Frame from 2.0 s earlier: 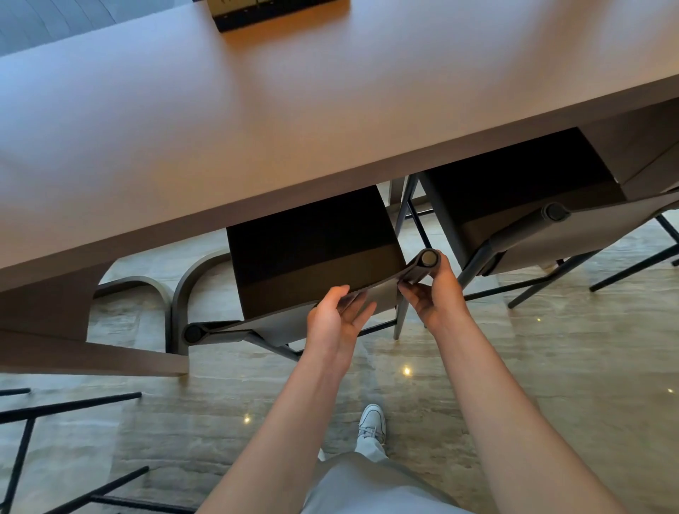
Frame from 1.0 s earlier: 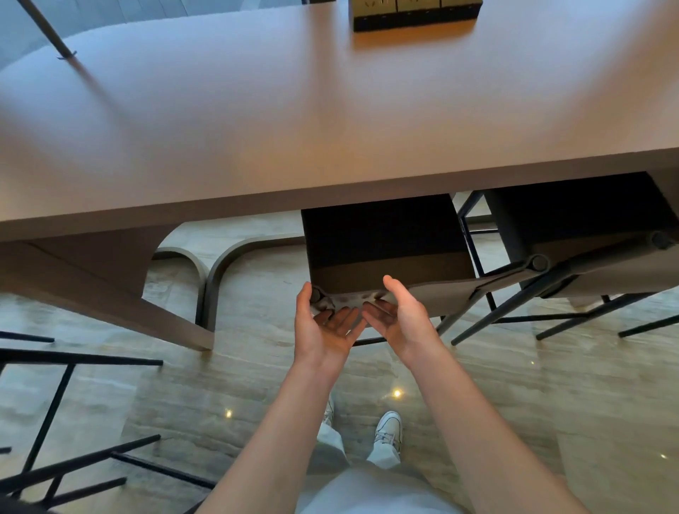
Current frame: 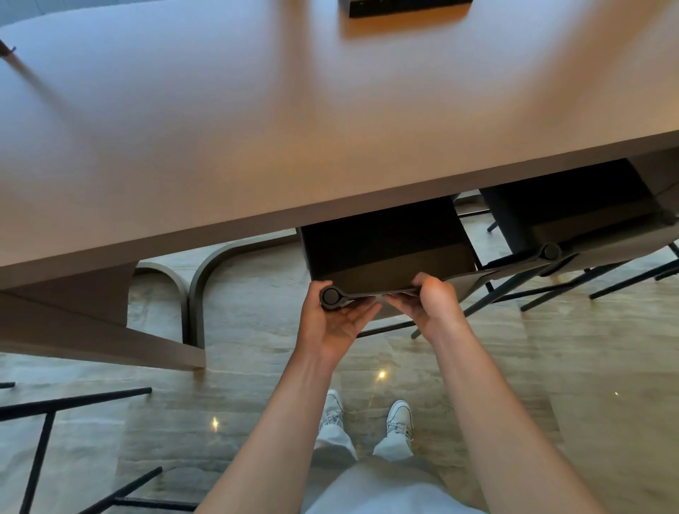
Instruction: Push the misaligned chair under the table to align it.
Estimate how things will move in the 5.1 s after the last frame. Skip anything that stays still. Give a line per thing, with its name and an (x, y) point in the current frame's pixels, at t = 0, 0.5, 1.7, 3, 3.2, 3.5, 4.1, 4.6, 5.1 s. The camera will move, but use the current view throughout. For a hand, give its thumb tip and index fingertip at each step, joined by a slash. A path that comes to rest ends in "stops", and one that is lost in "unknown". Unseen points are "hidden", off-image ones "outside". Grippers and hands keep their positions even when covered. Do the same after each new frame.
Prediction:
dark brown bar chair: (390, 261) (384, 257) (336, 330) stops
left hand: (342, 282)/(358, 282) (323, 270)/(336, 271) (315, 272)/(353, 279) outside unknown
right hand: (410, 284)/(408, 277) (388, 272)/(394, 269) (428, 267)/(422, 269) outside/(217, 505) outside unknown

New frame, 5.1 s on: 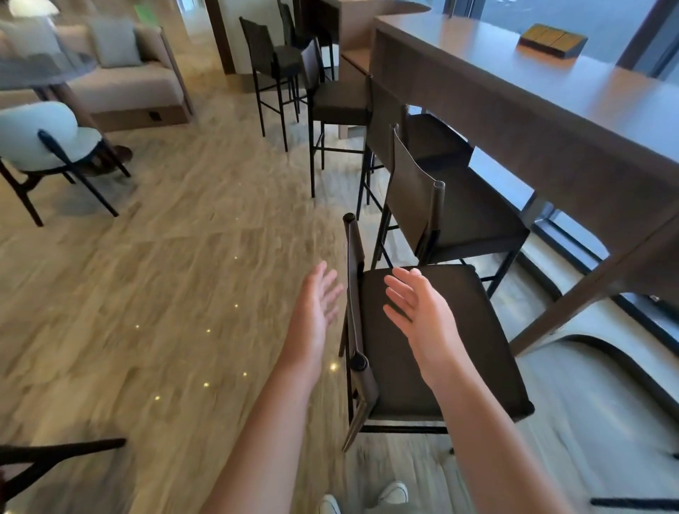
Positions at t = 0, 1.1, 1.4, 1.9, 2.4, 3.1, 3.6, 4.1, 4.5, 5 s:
dark brown bar chair: (408, 355) (408, 355) (408, 355) (408, 355) (418, 331) (462, 338) (503, 353) (509, 368) stops
left hand: (318, 266)/(327, 258) (355, 217)/(366, 226) (350, 248)/(354, 253) (359, 290)/(349, 296) (355, 297)/(357, 302) (432, 342)/(441, 335) (529, 396)/(540, 389) (550, 423)/(556, 420) (518, 380)/(514, 388) (459, 314)/(467, 347)
right hand: (408, 274)/(391, 268) (419, 253)/(418, 252) (412, 307)/(409, 304) (387, 367)/(385, 372) (372, 361)/(367, 370) (493, 399)/(494, 404) (596, 442)/(605, 453) (623, 475)/(624, 483) (660, 492)/(603, 476) (598, 436)/(562, 423)

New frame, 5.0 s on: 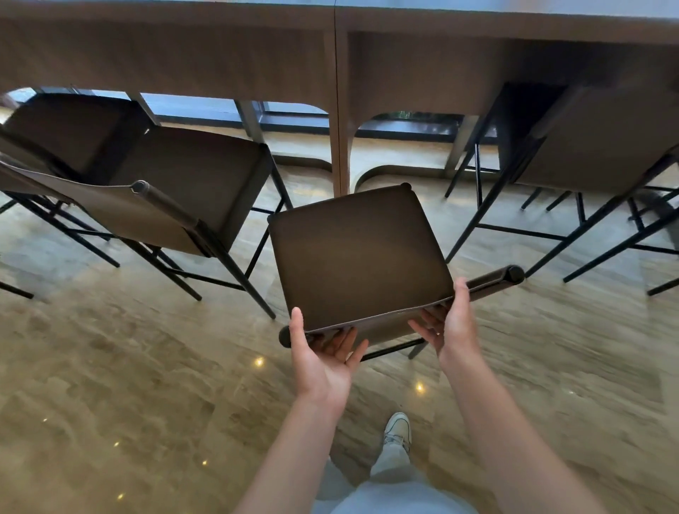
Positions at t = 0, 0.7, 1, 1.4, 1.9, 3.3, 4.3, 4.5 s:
dark brown bar chair: (361, 265) (317, 254) (332, 251) (352, 250) (435, 210) (406, 183) (372, 111) (356, 98)
left hand: (302, 307)/(335, 314) (304, 310)/(327, 320) (308, 313)/(324, 312) (314, 311)/(329, 309) (370, 254)/(383, 260) (371, 245)/(373, 256) (335, 163)/(334, 171) (322, 153)/(323, 164)
right hand: (456, 279)/(431, 289) (408, 289)/(399, 289) (412, 301)/(406, 290) (421, 304)/(415, 297) (469, 275)/(475, 269) (440, 250)/(439, 254) (388, 191)/(393, 188) (370, 182)/(373, 177)

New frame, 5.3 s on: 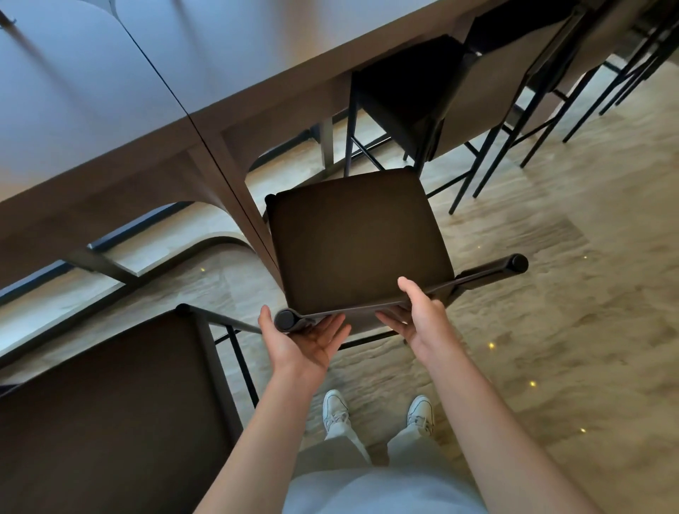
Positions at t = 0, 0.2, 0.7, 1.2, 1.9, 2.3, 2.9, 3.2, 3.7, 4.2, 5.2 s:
dark brown bar chair: (359, 246) (369, 245) (404, 246) (401, 238) (408, 193) (429, 156) (436, 150) (426, 159) (419, 164) (407, 172) (366, 136)
left hand: (273, 302)/(322, 309) (279, 302)/(321, 298) (401, 276)/(390, 294) (410, 279)/(402, 281) (438, 240)/(439, 234) (462, 196)/(464, 190) (460, 184)/(465, 185) (429, 198)/(419, 215) (423, 255)/(415, 257) (396, 228)/(416, 238) (341, 192)/(352, 191)
right hand: (394, 281)/(395, 291) (444, 262)/(430, 273) (516, 241)/(483, 269) (480, 260)/(479, 269) (484, 199)/(492, 197) (492, 155)/(496, 156) (499, 138)/(499, 151) (506, 169)/(491, 171) (472, 188)/(478, 184) (449, 183)/(444, 191) (411, 163)/(402, 160)

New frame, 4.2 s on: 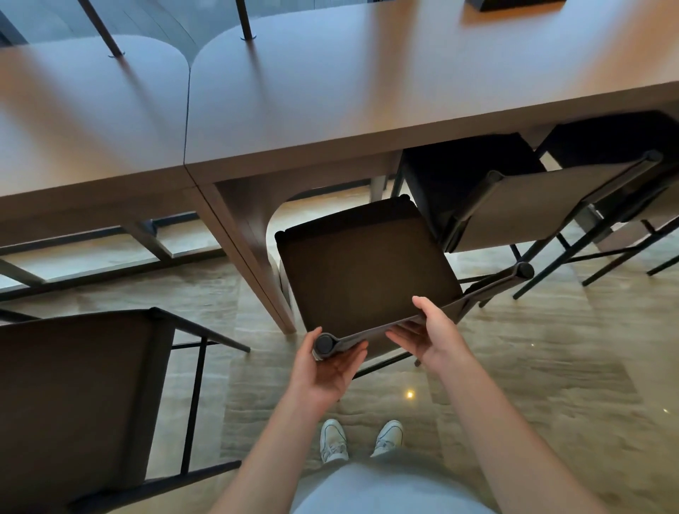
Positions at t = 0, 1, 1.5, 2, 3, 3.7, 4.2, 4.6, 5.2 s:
dark brown bar chair: (367, 273) (346, 225) (332, 217) (343, 228) (349, 248) (355, 254) stops
left hand: (333, 325)/(351, 343) (300, 268)/(311, 271) (295, 252)/(302, 254) (296, 264)/(310, 268) (299, 296)/(316, 300) (295, 301)/(314, 308) stops
right hand: (406, 299)/(403, 305) (379, 265)/(373, 258) (373, 251)/(368, 247) (374, 260)/(372, 257) (378, 293)/(372, 288) (377, 297)/(380, 293) stops

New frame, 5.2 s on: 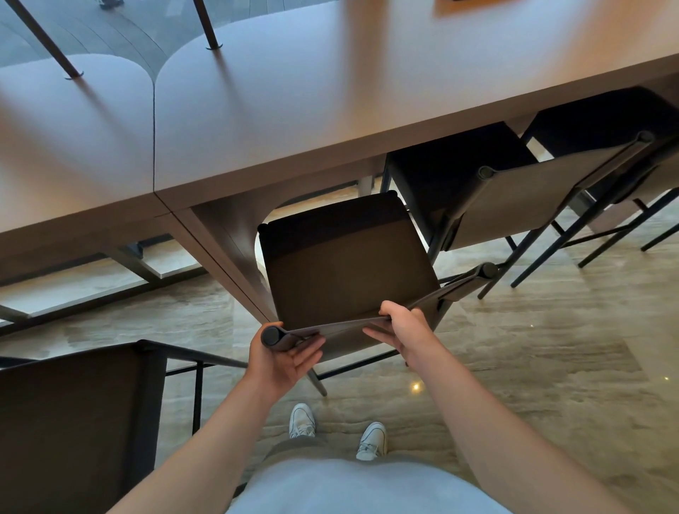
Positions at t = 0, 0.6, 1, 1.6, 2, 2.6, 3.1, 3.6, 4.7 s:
dark brown bar chair: (348, 267) (347, 267) (347, 269) (344, 260) (339, 249) (350, 243) (346, 239) (352, 233) (352, 233)
left hand: (290, 325)/(313, 329) (290, 324)/(311, 328) (289, 320)/(310, 324) (289, 303)/(300, 299) (276, 268)/(284, 265) (285, 244)/(295, 243) (271, 241)/(298, 251) (265, 238)/(297, 250) (303, 221)/(313, 222)
right hand: (375, 311)/(384, 305) (376, 311)/(382, 306) (379, 287)/(382, 288) (383, 290)/(377, 280) (364, 258)/(358, 248) (369, 235)/(372, 228) (369, 224)/(377, 225) (404, 215)/(408, 213) (389, 211)/(392, 208)

